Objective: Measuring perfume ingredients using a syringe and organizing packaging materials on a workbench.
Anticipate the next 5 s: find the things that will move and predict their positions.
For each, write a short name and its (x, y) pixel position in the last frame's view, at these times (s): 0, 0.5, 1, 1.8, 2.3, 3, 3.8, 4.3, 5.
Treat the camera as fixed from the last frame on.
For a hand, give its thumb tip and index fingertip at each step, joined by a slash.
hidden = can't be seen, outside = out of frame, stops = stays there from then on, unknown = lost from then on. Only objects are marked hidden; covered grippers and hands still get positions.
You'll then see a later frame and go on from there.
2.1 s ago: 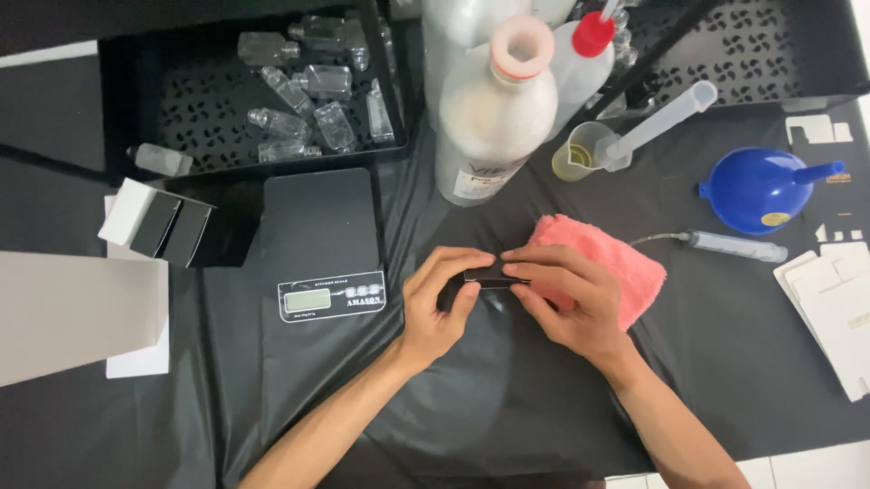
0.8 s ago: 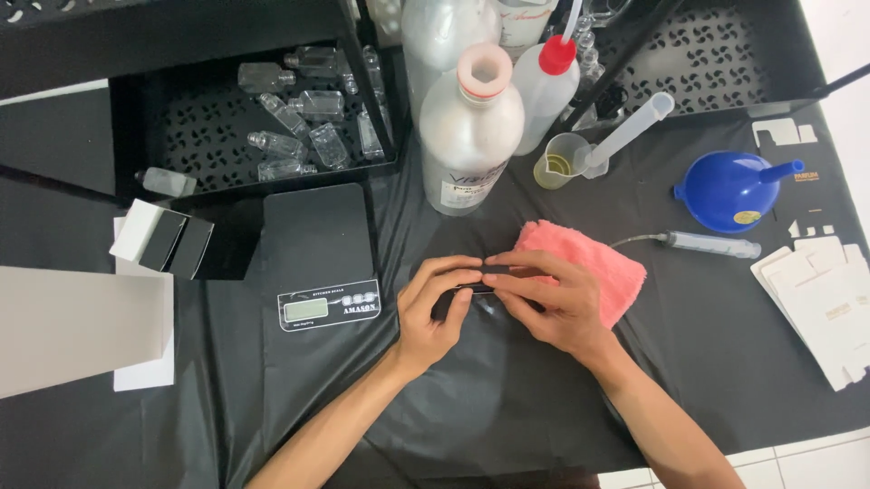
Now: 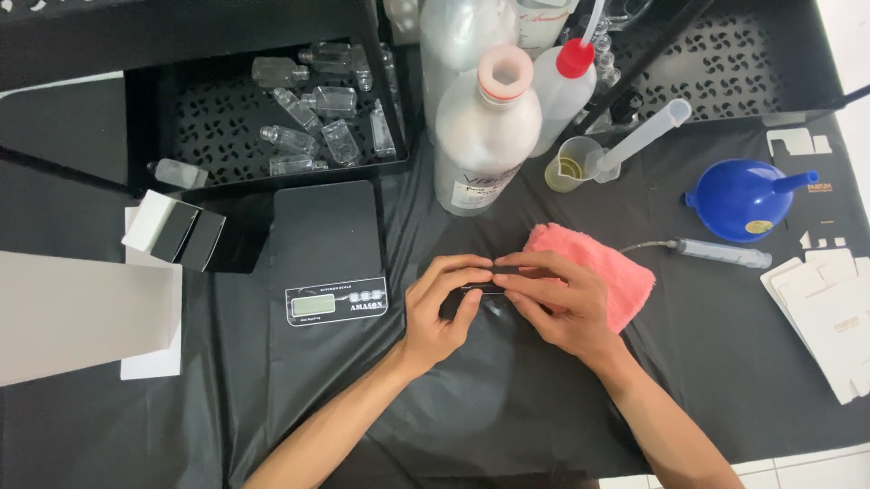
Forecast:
left hand: (477, 285)/(490, 273) (474, 286)/(487, 276) (480, 282)/(477, 279) (478, 279)/(483, 271) (503, 300)/(469, 240) (496, 299)/(476, 244) (492, 297)/(481, 273) (508, 301)/(476, 272) (506, 305)/(475, 247)
right hand: (509, 286)/(496, 277) (509, 288)/(495, 282) (510, 284)/(499, 281) (503, 278)/(478, 279) (497, 285)/(480, 285) (471, 290)/(457, 284) (481, 294)/(488, 277) (500, 297)/(489, 286) (492, 305)/(486, 282)

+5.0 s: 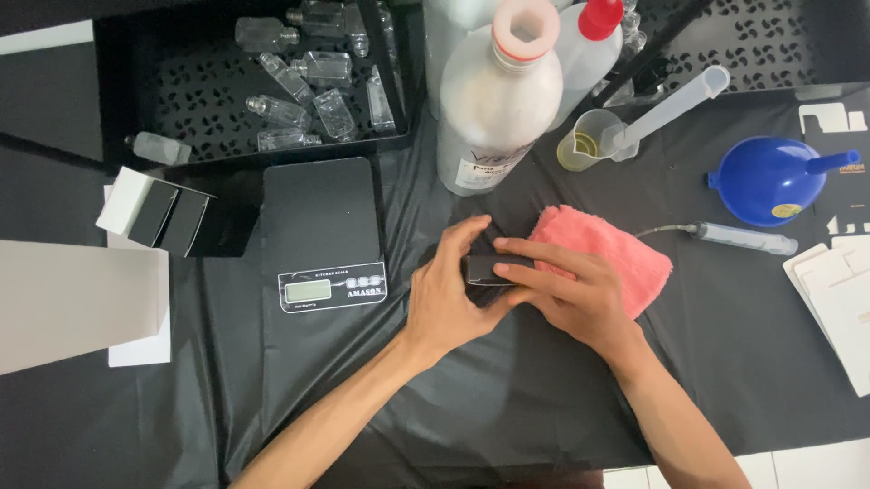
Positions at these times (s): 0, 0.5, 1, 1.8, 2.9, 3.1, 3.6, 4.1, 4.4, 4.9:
left hand: (516, 291)/(484, 229) (498, 281)/(495, 271) (493, 277)/(493, 270) (492, 280)/(497, 281) (510, 297)/(498, 263) (505, 290)/(505, 270) (509, 290)/(508, 271) (511, 291)/(516, 276) (505, 288)/(502, 279) (500, 273)/(495, 252)
right hand: (502, 292)/(496, 267) (505, 278)/(514, 263) (521, 272)/(518, 268) (513, 271)/(508, 266) (504, 295)/(502, 274) (506, 296)/(504, 277) (503, 297)/(506, 273) (514, 297)/(525, 278) (518, 298)/(534, 278) (535, 273)/(538, 199)

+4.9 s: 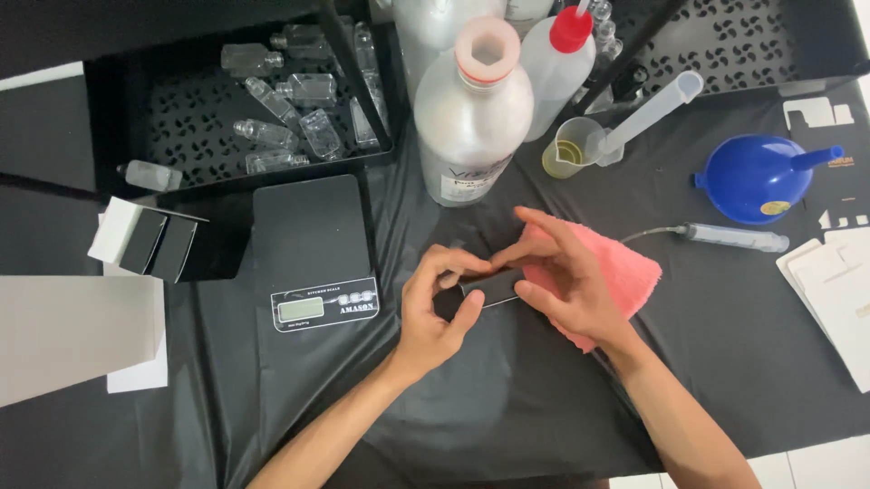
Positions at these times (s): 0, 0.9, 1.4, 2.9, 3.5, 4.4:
black perfume box: (492, 288) (470, 267) (473, 294) (484, 313) (469, 302) (465, 303)
pink cloth: (612, 269) (562, 284) (539, 287) (520, 320) (561, 272) (537, 244)
left hand: (481, 286)/(477, 265) (480, 280)/(457, 253) (440, 257)/(482, 234) (469, 328)/(496, 282) (473, 316)/(470, 277) (483, 306)/(458, 284)
right hand: (516, 284)/(516, 210) (520, 267)/(525, 230) (536, 263)/(565, 227) (479, 360)/(500, 327) (526, 318)/(545, 282) (495, 309)/(459, 289)

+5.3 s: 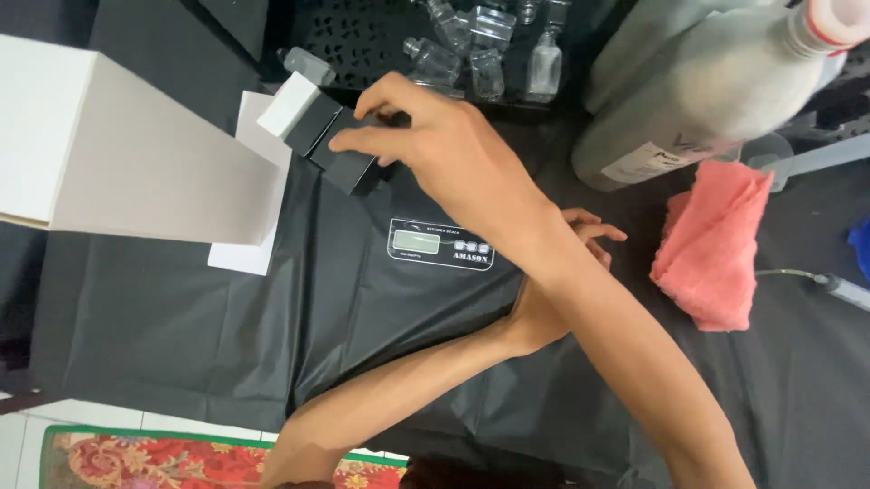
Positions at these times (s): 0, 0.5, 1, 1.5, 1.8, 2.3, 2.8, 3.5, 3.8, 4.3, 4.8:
black perfume box: (356, 163) (348, 162) (351, 154) (347, 176) (355, 170) (351, 171) (372, 169) (372, 169) (372, 169) (372, 169) (370, 180)
black perfume box: (333, 141) (333, 141) (333, 141) (333, 141) (333, 141) (333, 141) (333, 141) (333, 141) (333, 141) (333, 141) (338, 163)
black perfume box: (313, 124) (313, 124) (313, 124) (313, 124) (313, 124) (313, 124) (313, 124) (313, 124) (313, 124) (313, 124) (316, 146)
left hand: (575, 277)/(560, 279) (583, 272)/(577, 266) (593, 269)/(597, 253) (604, 262)/(620, 239) (603, 258)/(615, 234) (609, 261)/(617, 235) (610, 263)/(626, 241) (634, 268)/(652, 276) (609, 270)/(611, 268) (553, 266)/(558, 268) (566, 265)/(569, 269)
right hand: (410, 147)/(343, 137) (333, 131)/(333, 149) (369, 136)/(338, 146) (347, 228)/(342, 149) (344, 185)/(323, 108) (344, 189)/(329, 108) (379, 204)/(391, 53) (694, 256)/(693, 255) (577, 250)/(541, 251) (418, 161)/(316, 127) (417, 143)/(325, 117)

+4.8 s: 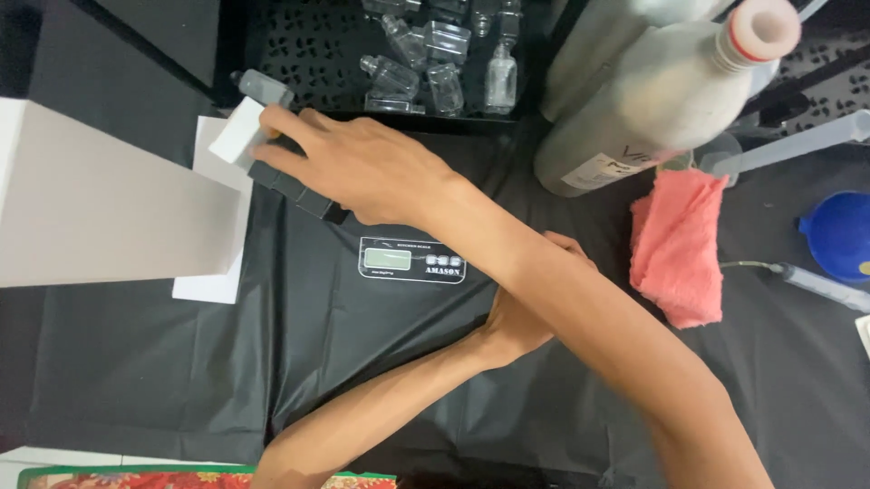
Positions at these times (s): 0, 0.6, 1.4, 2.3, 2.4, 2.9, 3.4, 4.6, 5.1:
black perfume box: (319, 202) (299, 182) (296, 153) (303, 157) (316, 166) stops
black perfume box: (291, 185) (290, 159) (297, 128) (298, 125) (308, 131) stops
black perfume box: (268, 168) (273, 140) (294, 103) (293, 98) hidden hidden hidden (311, 102) (309, 106)
small white box: (238, 132) (231, 117) (233, 103) (233, 103) (233, 103) (236, 104) (251, 101) stops
left hand: (524, 271)/(527, 275) (535, 268)/(541, 275) (554, 269)/(560, 281) (575, 266)/(579, 279) (581, 261)/(586, 276) (588, 260)/(589, 272) (594, 292)/(579, 286) (575, 287)/(584, 274) (571, 276)/(579, 270)
right hand: (366, 163)/(266, 144) (316, 209)/(275, 123) (320, 181)/(307, 79) (306, 205)/(293, 62) (258, 178)/(264, 45) (302, 88)/(271, 99) (260, 162)/(247, 38) (407, 138)/(315, 93) (406, 140)/(323, 98)

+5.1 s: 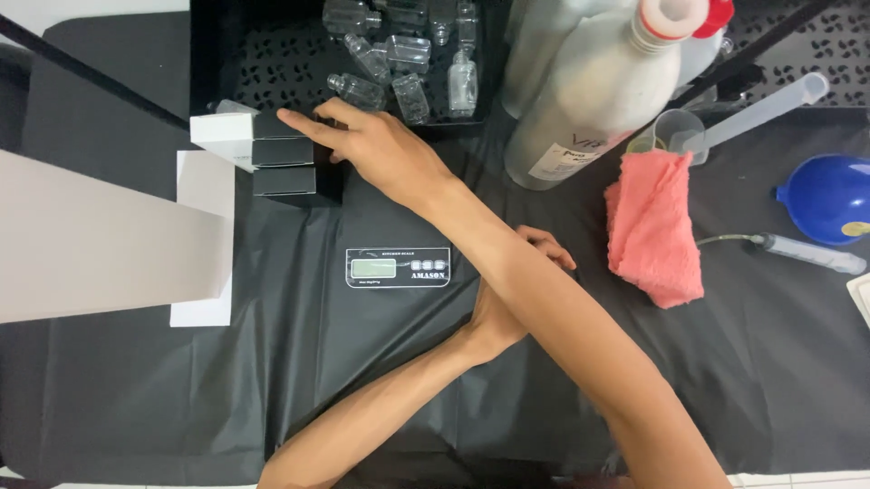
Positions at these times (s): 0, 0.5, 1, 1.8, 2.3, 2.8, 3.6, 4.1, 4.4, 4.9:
glass perfume bottle with black cap: hidden (727, 85) (727, 85) (727, 85) (727, 85) (727, 85) (726, 92) (756, 73) outside (762, 217)
left hand: (548, 265)/(555, 258) (556, 259)/(565, 261) (583, 266)/(597, 276) (607, 263)/(615, 261) (604, 246)/(615, 247) (599, 247)/(612, 249) (607, 241)/(612, 247) (602, 241)/(612, 242) stops
right hand: (373, 149)/(285, 116) (496, 265)/(474, 231) (767, 262)/(774, 237) (763, 280)/(763, 268) (770, 275)/(759, 269) (862, 117)/(840, 84) (784, 73)/(787, 49) (827, 43)/(856, 28) outside (805, 212)/(816, 206)

